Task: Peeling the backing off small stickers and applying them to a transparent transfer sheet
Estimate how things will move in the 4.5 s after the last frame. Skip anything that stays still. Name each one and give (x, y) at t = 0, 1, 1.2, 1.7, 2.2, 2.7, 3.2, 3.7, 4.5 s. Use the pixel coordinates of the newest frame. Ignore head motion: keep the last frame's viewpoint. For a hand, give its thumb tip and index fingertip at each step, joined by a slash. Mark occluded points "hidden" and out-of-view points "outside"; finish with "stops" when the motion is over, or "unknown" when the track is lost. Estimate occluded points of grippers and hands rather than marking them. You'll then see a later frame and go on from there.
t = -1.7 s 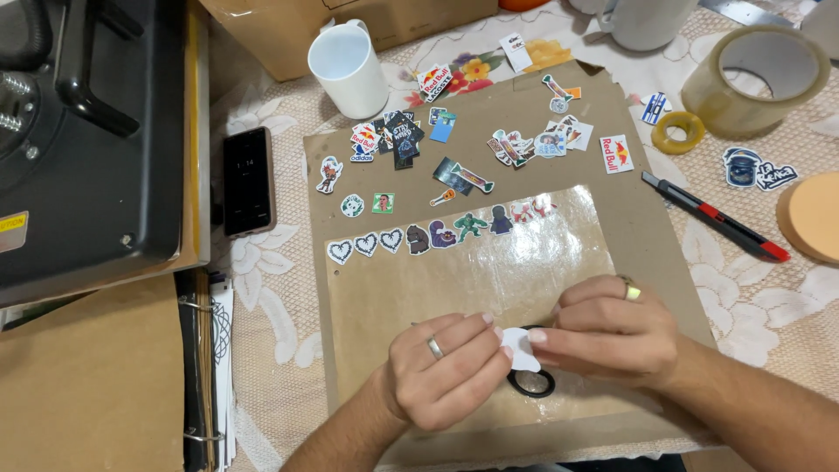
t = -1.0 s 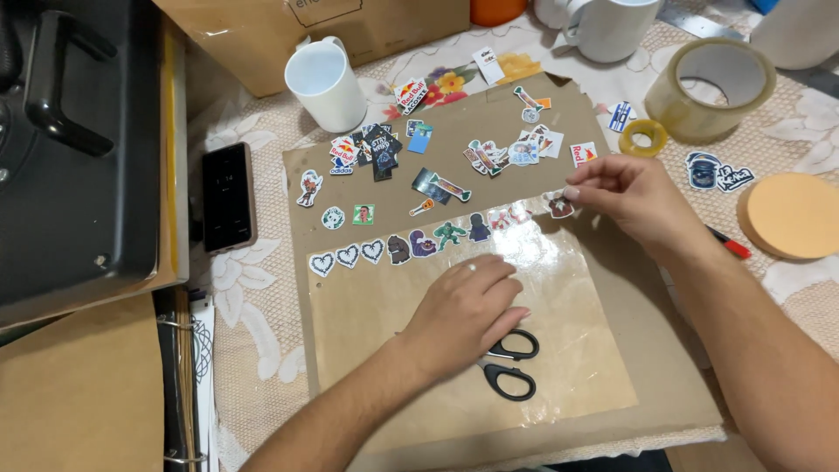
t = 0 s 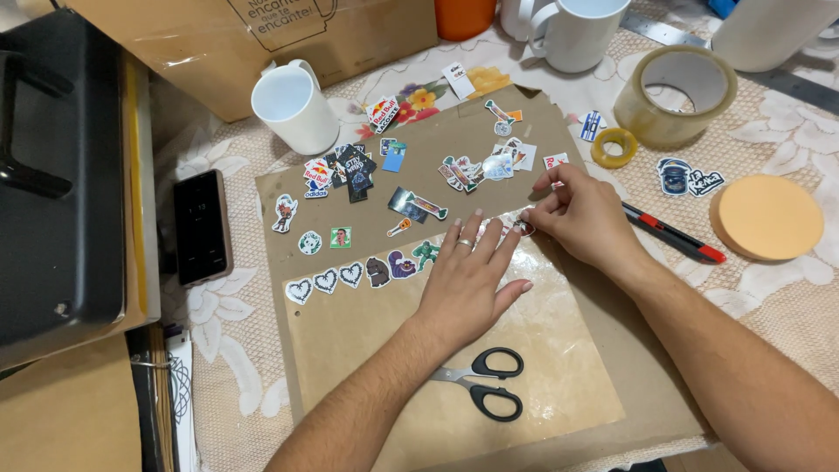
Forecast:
strip of clear tape: hidden hidden hidden hidden hidden hidden hidden (270, 124) (392, 213)
left hand: (531, 281)/(516, 232) (532, 285)/(522, 234) (531, 285)/(519, 236) (532, 286)/(517, 234) (513, 387)/(520, 306) (442, 275)/(450, 254) (236, 119)/(253, 140) (246, 123)/(251, 125) (338, 246)/(331, 240)
right hand: (529, 218)/(536, 193) (545, 214)/(537, 201) (543, 247)/(525, 236) (538, 233)/(523, 218) (539, 245)/(524, 228) (529, 237)/(518, 227) (388, 220)/(377, 217) (298, 117)/(302, 124) (438, 193)/(425, 165)

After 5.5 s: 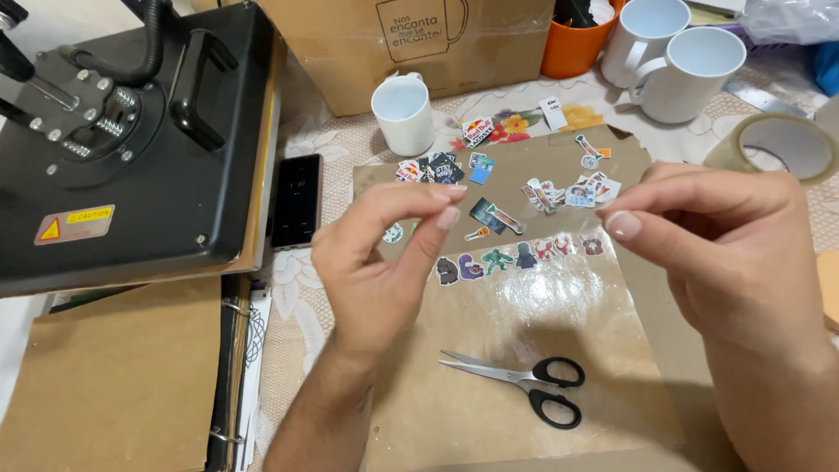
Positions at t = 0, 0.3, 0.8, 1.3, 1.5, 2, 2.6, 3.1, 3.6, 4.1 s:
strip of clear tape: (527, 203) (550, 254) (541, 260) (547, 258) (554, 255) (540, 250) (541, 247) (545, 247) (543, 247) (532, 222)
left hand: (447, 206)/(447, 208) (504, 266)/(521, 294) (502, 294)/(522, 294) (499, 268)/(514, 277) (525, 271)/(501, 195) (508, 254)/(503, 228) (506, 257)/(509, 237) (538, 287)/(525, 214) (523, 260)/(522, 243) (511, 251)/(503, 217)
right hand: (609, 223)/(615, 211) (612, 244)/(594, 248) (585, 249)/(573, 255) (586, 248)/(580, 244) (586, 270)/(591, 238) (570, 260)/(572, 240) (590, 247)/(577, 253) (584, 247)/(596, 234) (572, 246)/(568, 229) (598, 302)/(573, 267)

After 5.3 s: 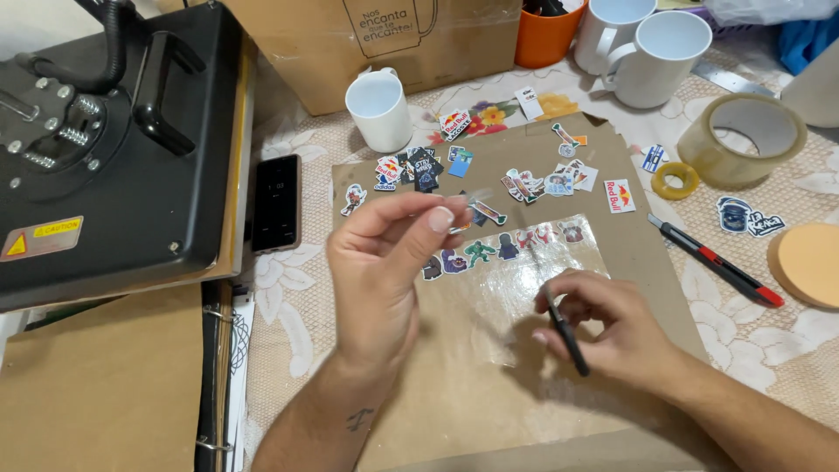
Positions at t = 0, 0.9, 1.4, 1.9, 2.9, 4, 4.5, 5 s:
black-handled scissors: (556, 315) (567, 293) (556, 277) (548, 348) (492, 375) stops
round green and white sticker: (373, 230) (373, 230) (373, 230) (373, 230) (360, 236) (472, 342) (478, 334) (478, 333)
strip of clear tape: (475, 199) (542, 237) (536, 206) hidden hidden hidden hidden hidden
left hand: (444, 217)/(438, 203) (525, 243)/(522, 238) (525, 230)/(525, 217) (529, 288)/(555, 264) (331, 280)/(294, 247) (469, 351)/(454, 357) (475, 354)/(458, 355) (466, 338)/(469, 334)
right hand: (534, 337)/(538, 311) (532, 327)/(558, 319) (555, 280)/(565, 280) (548, 355)/(540, 340) (382, 244)/(378, 224) (508, 373)/(492, 353) (505, 369)/(498, 354) (489, 358)/(487, 349)

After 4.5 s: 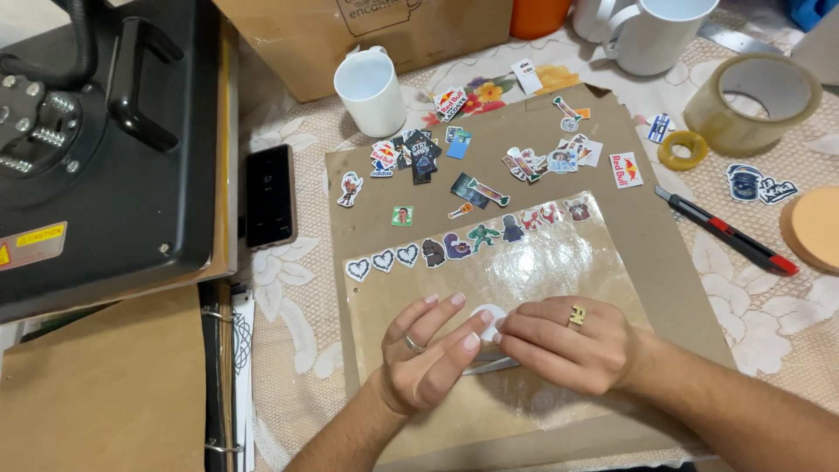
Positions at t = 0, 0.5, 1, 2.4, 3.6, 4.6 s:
black-handled scissors: (498, 364) (498, 364) (498, 364) (498, 364) (498, 364) (535, 350)
round green and white sticker: (489, 321) (487, 320) (587, 208) (392, 285) (400, 281) (400, 281)
left hand: (484, 340)/(468, 342) (474, 324)/(477, 320) (490, 415)/(473, 295) (424, 379)/(353, 294) (417, 376)/(355, 297) (473, 321)/(486, 305)
right hand: (516, 354)/(508, 339) (499, 344)/(496, 335) (593, 209)/(606, 209) (397, 276)/(388, 246) (483, 298)/(494, 298) (529, 424)/(536, 368)

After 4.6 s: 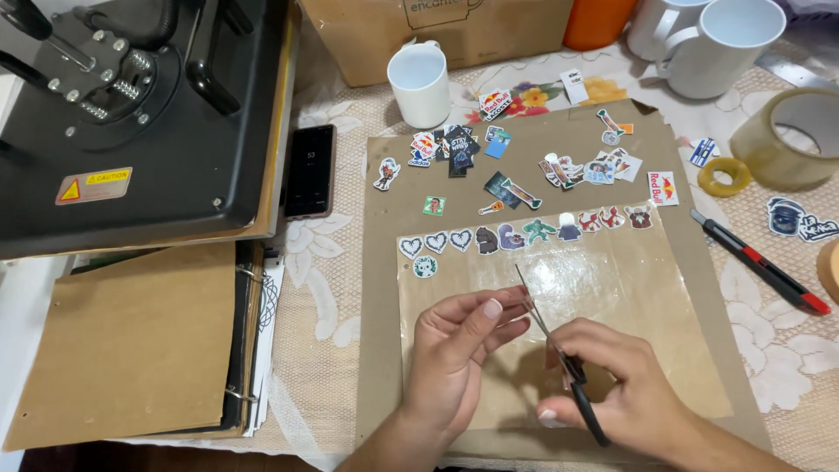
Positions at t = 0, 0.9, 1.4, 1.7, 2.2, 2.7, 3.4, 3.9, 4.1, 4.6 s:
black-handled scissors: (553, 344) (555, 336) (546, 330) (546, 334) (580, 351) stops
light blue portrait sticker: (599, 172) (599, 172) (599, 172) (599, 172) (599, 172) (601, 169) (458, 272) (449, 262) (446, 261) (449, 315)
left hand: (496, 308)/(510, 296) (497, 305)/(506, 283) (511, 302)/(496, 290) (501, 297)/(492, 284) (419, 262)/(394, 237) (357, 245)/(332, 224) (389, 267)/(382, 243) (384, 265)/(378, 240) (381, 268)/(379, 241) (439, 324)/(416, 327)
right hand: (536, 415)/(550, 365) (530, 377)/(544, 351) (550, 336)/(560, 331) (564, 339)/(560, 323) (619, 392)/(577, 348) (603, 184)/(604, 157) (468, 279)/(468, 273) (456, 269)/(467, 247) (454, 272)/(458, 248) (471, 317)/(466, 305)

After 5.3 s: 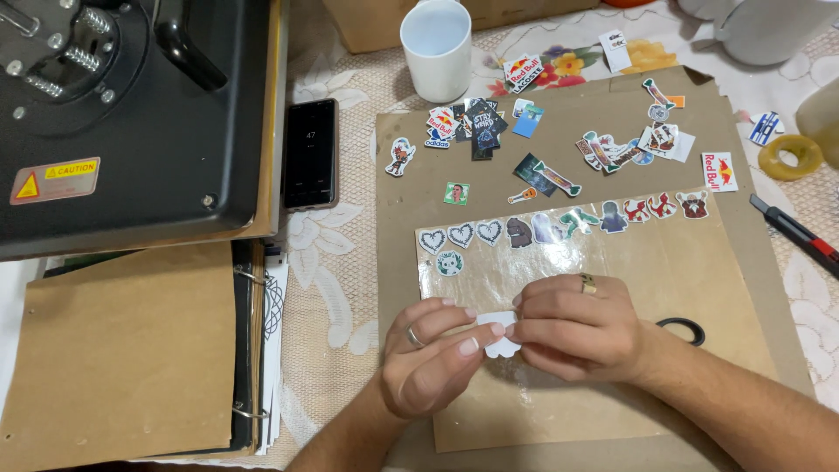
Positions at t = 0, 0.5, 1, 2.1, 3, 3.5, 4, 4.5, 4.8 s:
black-handled scissors: (675, 330) (675, 330) (675, 330) (675, 330) (626, 362) (655, 369) (590, 372) (592, 368) (597, 351)
light blue portrait sticker: (498, 333) (498, 310) (485, 266) (474, 261) (482, 266) stops
left hand: (476, 345)/(464, 351) (481, 315)/(411, 274) (479, 302)/(436, 202) (475, 306)/(457, 219) (459, 267)/(460, 257) (483, 288)/(494, 271) (511, 299)/(521, 281) (518, 293)/(530, 278) (507, 312)/(509, 277)
right hand: (518, 341)/(513, 330) (518, 317)/(511, 308) (498, 258)/(496, 233) (489, 255)/(494, 238) (662, 386)/(617, 336) (618, 404)/(601, 324) (548, 402)/(559, 361) (551, 394)/(560, 356) (558, 366)/(572, 340)

